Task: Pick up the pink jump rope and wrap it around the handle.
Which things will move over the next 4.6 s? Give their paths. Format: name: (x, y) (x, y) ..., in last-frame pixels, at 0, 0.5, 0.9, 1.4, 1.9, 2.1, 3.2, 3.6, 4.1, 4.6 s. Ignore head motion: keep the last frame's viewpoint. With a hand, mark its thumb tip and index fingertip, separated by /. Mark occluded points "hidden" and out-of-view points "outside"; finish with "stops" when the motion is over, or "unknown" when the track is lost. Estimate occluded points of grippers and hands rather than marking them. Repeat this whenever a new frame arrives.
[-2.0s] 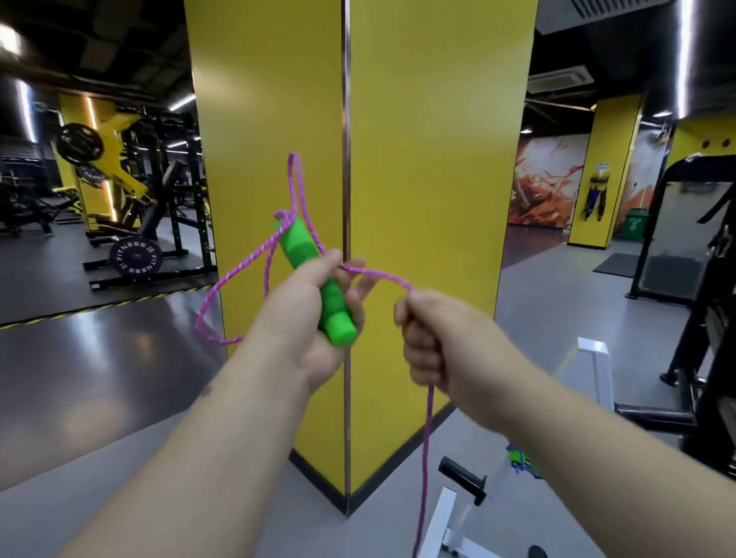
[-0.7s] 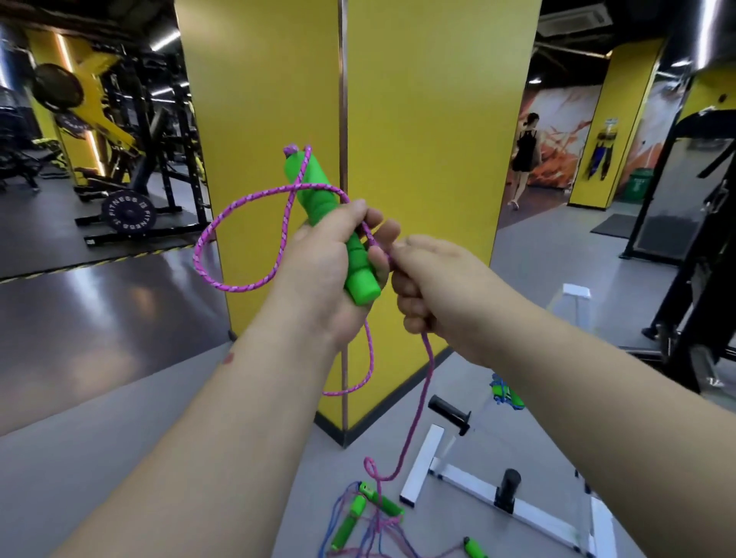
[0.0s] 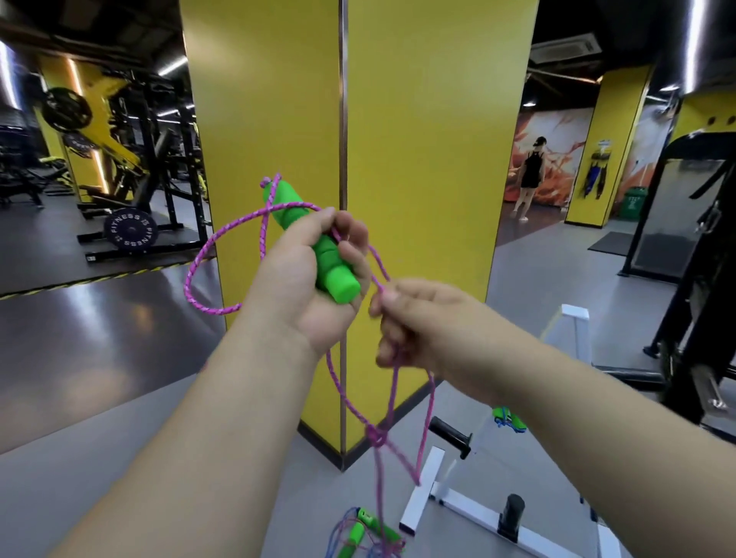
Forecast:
pink jump rope with green handles: (313, 239) (327, 245) (299, 284) (332, 272) (335, 282) (353, 301) (307, 227) (335, 260) (341, 275) (351, 293)
left hand: (343, 213)/(347, 218) (363, 227)/(366, 240) (333, 258)/(341, 258) (369, 258)/(364, 262) (371, 267)/(361, 261) (387, 287)/(383, 282) (339, 212)/(342, 215) (375, 246)/(379, 251) (374, 251)/(372, 251) (387, 291)/(369, 272)
right hand: (380, 293)/(371, 314) (377, 255)/(365, 267) (378, 244)/(373, 251) (372, 228)/(375, 218) (387, 199)/(370, 226) (384, 191)/(359, 207) (376, 254)/(368, 274) (377, 207)/(360, 226) (384, 183)/(358, 183) (372, 194)/(352, 208)

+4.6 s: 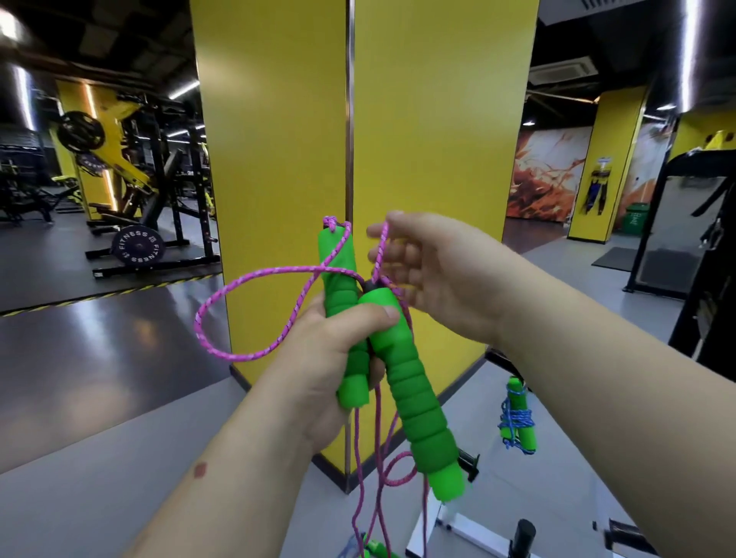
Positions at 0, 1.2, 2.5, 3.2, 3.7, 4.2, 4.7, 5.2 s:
pink jump rope with green handles: (362, 316) (387, 326) (343, 303) (352, 297) (351, 294) (331, 324) (346, 307) (343, 295)
left hand: (398, 316)/(379, 296) (394, 301)/(392, 314) (323, 345)/(354, 252) (356, 337)/(358, 268) (344, 341)/(349, 306) (305, 354)/(309, 328) (340, 348)/(334, 337) (327, 328)/(327, 314)
right hand: (382, 221)/(363, 234) (422, 227)/(417, 246) (372, 310)/(368, 248) (419, 272)/(397, 262) (394, 296)/(399, 318) (393, 282)/(409, 330) (404, 256)/(393, 290) (404, 307)/(399, 320)

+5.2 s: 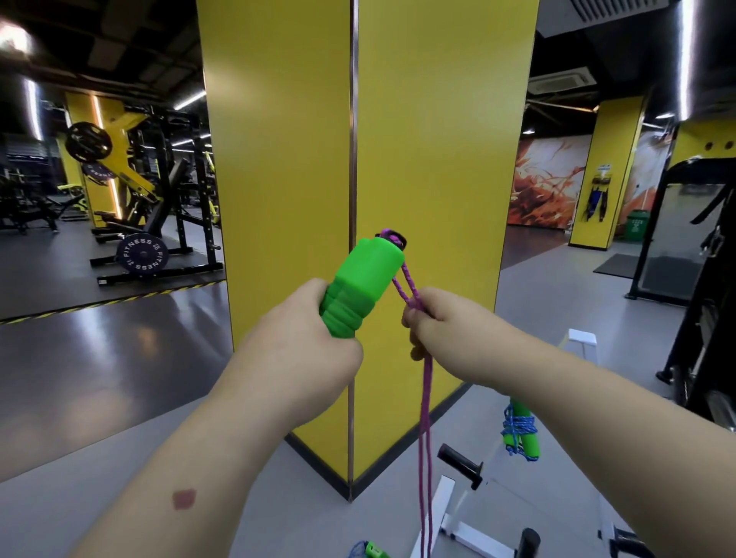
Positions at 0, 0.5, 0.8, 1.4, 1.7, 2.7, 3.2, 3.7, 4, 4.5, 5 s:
pink jump rope with green handles: (350, 301) (341, 301) (359, 356) (327, 297) (378, 360) (387, 358) (402, 391) (403, 408) (383, 382) (365, 391) (428, 393)
left hand: (335, 334)/(334, 319) (356, 345)/(349, 332) (316, 366)/(347, 338) (311, 334)/(315, 316) (334, 367)/(362, 350) (339, 362)/(375, 345) (358, 429)/(404, 381) (379, 458)/(415, 387) (361, 425)/(393, 374) (327, 418)/(369, 368) (391, 449)/(416, 382)
right hand: (408, 313)/(403, 326) (382, 336)/(402, 347) (369, 329)/(394, 334) (363, 344)/(387, 365) (374, 310)/(376, 300) (392, 324)/(396, 303) (408, 340)/(404, 339) (433, 384)/(418, 377) (420, 394)/(420, 416) (395, 402)/(405, 416) (433, 368)/(418, 385)

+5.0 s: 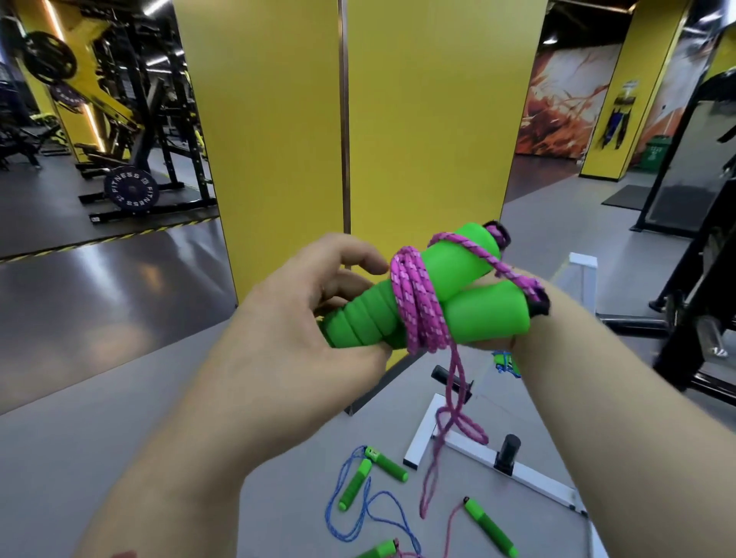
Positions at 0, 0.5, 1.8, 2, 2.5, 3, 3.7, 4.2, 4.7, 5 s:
pink jump rope with green handles: (416, 301) (367, 264) (326, 235) (316, 220) (363, 303) (367, 327) (369, 248) (335, 228) (360, 238) (396, 266)
left hand: (374, 352)/(400, 282) (346, 296)/(353, 227) (321, 282)/(289, 239) (299, 260)/(275, 224) (342, 318)/(350, 273) (367, 313)/(379, 281) (324, 246)/(332, 228) (316, 221)/(278, 218) (355, 223)/(319, 201) (378, 251)/(391, 222)
right hand: (424, 280)/(408, 297) (381, 314)/(414, 332) (392, 311)/(387, 314) (400, 307)/(390, 322) (374, 270)/(377, 271) (360, 219)/(354, 238) (388, 302)/(405, 298) (403, 256)/(394, 278) (401, 213)/(374, 232) (399, 191)/(383, 207)

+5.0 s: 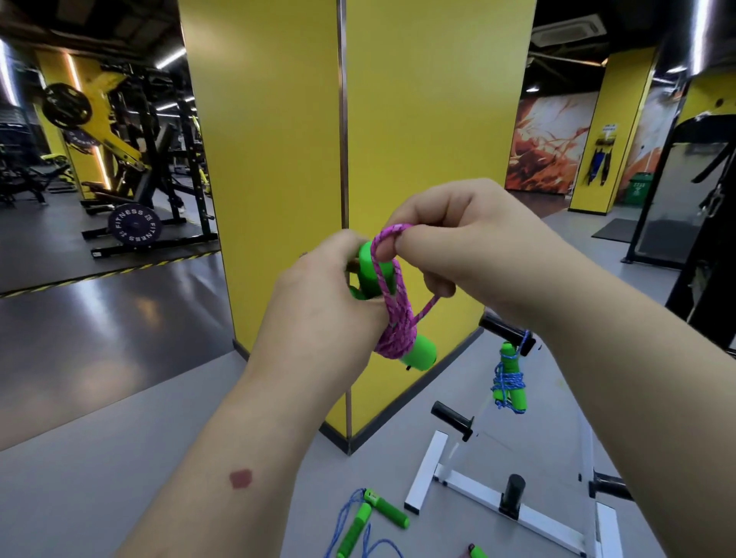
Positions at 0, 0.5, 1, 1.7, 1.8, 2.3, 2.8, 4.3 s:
pink jump rope with green handles: (393, 313) (418, 339) (419, 333) (405, 332) (404, 329) (464, 345) (474, 350) (470, 352)
left hand: (377, 297)/(389, 272) (415, 331)/(399, 260) (383, 307)/(400, 265) (394, 270)/(377, 258) (396, 274)/(387, 265) (451, 314)/(435, 315) (464, 326)/(450, 326) (469, 326)/(464, 331)
right hand: (394, 249)/(381, 261) (409, 280)/(410, 267) (434, 282)/(425, 249) (448, 295)/(421, 247) (471, 297)/(426, 266) (478, 312)/(476, 313) (507, 330)/(477, 329) (478, 311)/(497, 325)

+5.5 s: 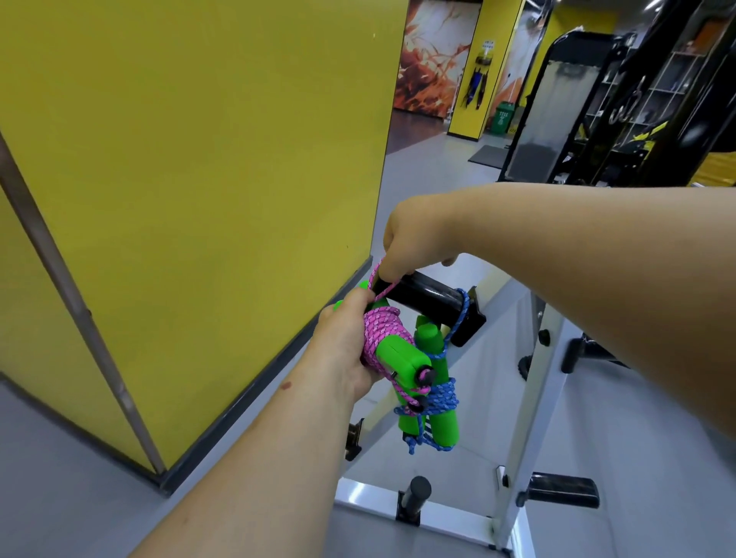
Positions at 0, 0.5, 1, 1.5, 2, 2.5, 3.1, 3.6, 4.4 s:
pink jump rope with green handles: (386, 336) (400, 347) (411, 359) (403, 360) (396, 357) (392, 361) (385, 357) stops
left hand: (382, 302)/(384, 313) (408, 308)/(416, 324) (413, 313)/(381, 306) (395, 317)/(389, 312) (382, 319)/(391, 322) (379, 324)/(385, 328) (367, 336)/(377, 336) (369, 341)/(370, 335) (350, 352)/(347, 337)
right hand: (383, 274)/(408, 273) (395, 267)/(416, 276) (438, 296)/(450, 290) (453, 290)/(460, 286) (476, 298)/(475, 300) (472, 308)/(461, 309) (469, 305)/(451, 306) (464, 303)/(443, 299) (458, 297)/(441, 281)

